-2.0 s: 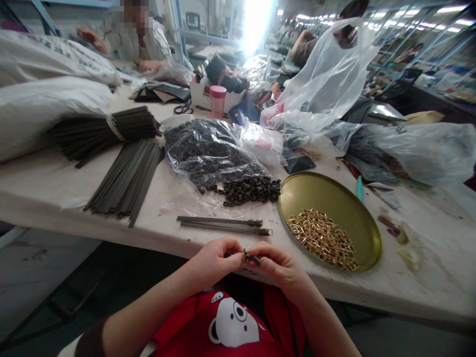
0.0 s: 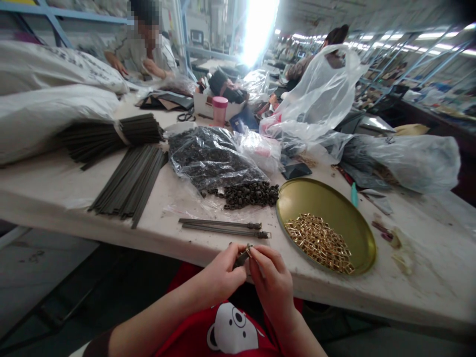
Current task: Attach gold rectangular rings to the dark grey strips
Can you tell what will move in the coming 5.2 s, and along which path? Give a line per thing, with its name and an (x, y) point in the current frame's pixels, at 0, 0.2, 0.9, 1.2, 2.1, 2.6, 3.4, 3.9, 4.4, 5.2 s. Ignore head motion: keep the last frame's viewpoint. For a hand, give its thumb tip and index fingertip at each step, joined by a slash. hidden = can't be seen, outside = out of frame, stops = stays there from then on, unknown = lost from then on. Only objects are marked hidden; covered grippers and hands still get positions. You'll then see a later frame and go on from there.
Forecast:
dark grey strip: (241, 259) (243, 256) (244, 253) (244, 237) (238, 239) (238, 244) (236, 244) (233, 240) (233, 235) (238, 243)
small dark keeper loop: hidden hidden hidden hidden hidden hidden hidden hidden (263, 216) (247, 242)
left hand: (247, 266)/(254, 254) (244, 260)/(251, 251) (249, 257)/(256, 257) (247, 239)/(244, 246) (247, 238)/(245, 242) (246, 247)/(245, 250) (244, 246)/(244, 249) (242, 241)/(240, 245) (241, 236)/(242, 239) (238, 248)/(245, 240)
right hand: (254, 261)/(247, 249) (254, 261)/(247, 254) (246, 244)/(249, 242) (264, 213)/(262, 214) (251, 237)/(250, 243) (250, 247)/(249, 248) (262, 228)/(263, 233) (270, 204)/(270, 206) (265, 217)/(266, 223) (250, 243)/(247, 240)

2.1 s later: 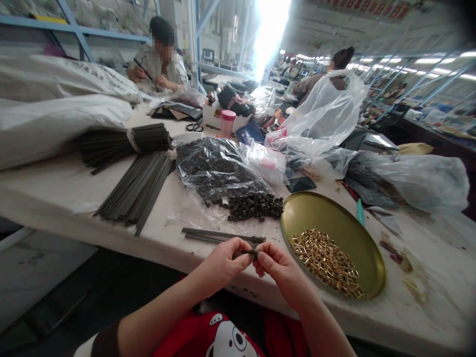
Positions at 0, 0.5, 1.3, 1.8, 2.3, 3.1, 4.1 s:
dark grey strip: (244, 254) (244, 259) (241, 259) (239, 255) (239, 249) (244, 258) (248, 264)
small dark keeper loop: hidden hidden hidden hidden (270, 231) (254, 258) (254, 262)
left hand: (254, 254)/(251, 258) (253, 264)/(251, 267) (251, 262)/(250, 266) (249, 257)/(246, 260) (248, 252)/(248, 255) (244, 264)/(251, 256) (248, 266)/(253, 241)
right hand: (258, 253)/(257, 259) (256, 264)/(255, 264) (267, 243)/(268, 249) (275, 218)/(275, 219) (271, 232)/(272, 238) (257, 259)/(253, 256) (256, 266)/(249, 251)

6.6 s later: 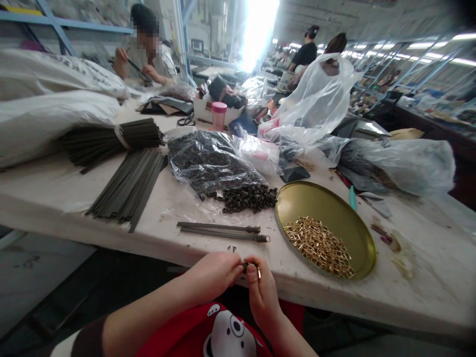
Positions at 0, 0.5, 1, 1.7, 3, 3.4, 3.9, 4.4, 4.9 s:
dark grey strip: (244, 267) (231, 234) (216, 231) stops
gold rectangular ring: (257, 271) hidden hidden (264, 243) stops
dark grey strip: hidden hidden hidden (186, 213) (247, 272) (227, 273) (225, 260) (231, 259) (228, 285)
small dark keeper loop: hidden hidden hidden hidden hidden hidden hidden (268, 204) (270, 213)
left hand: (239, 267)/(236, 279) (233, 241)/(231, 237) (153, 190)/(148, 186) (174, 221)/(184, 212) (236, 274)/(240, 278) (250, 254)/(256, 254) (245, 240)/(252, 236) (249, 238)/(249, 245) (251, 260)/(255, 253)
right hand: (251, 270)/(244, 264) (250, 247)/(261, 226) (254, 246)/(268, 225) (275, 235)/(272, 224) (287, 239)/(280, 244) (275, 218)/(269, 224) (266, 202)/(267, 206) (270, 203)/(269, 207) (272, 214)/(273, 215)

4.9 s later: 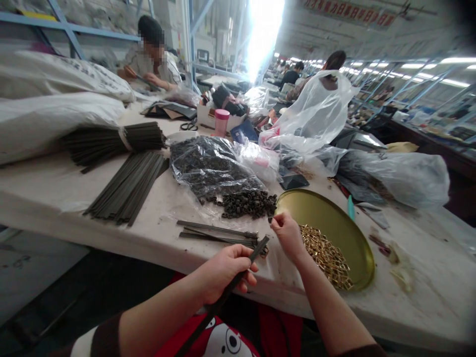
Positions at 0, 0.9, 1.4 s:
dark grey strip: (227, 293) (225, 260) (220, 271)
small dark keeper loop: (271, 220) (254, 249) (255, 258)
left hand: (251, 267)/(255, 260) (255, 250)/(251, 254) (253, 259)/(250, 261)
right hand: (273, 220)/(274, 222) (255, 253)/(257, 246) (256, 259)/(248, 250)

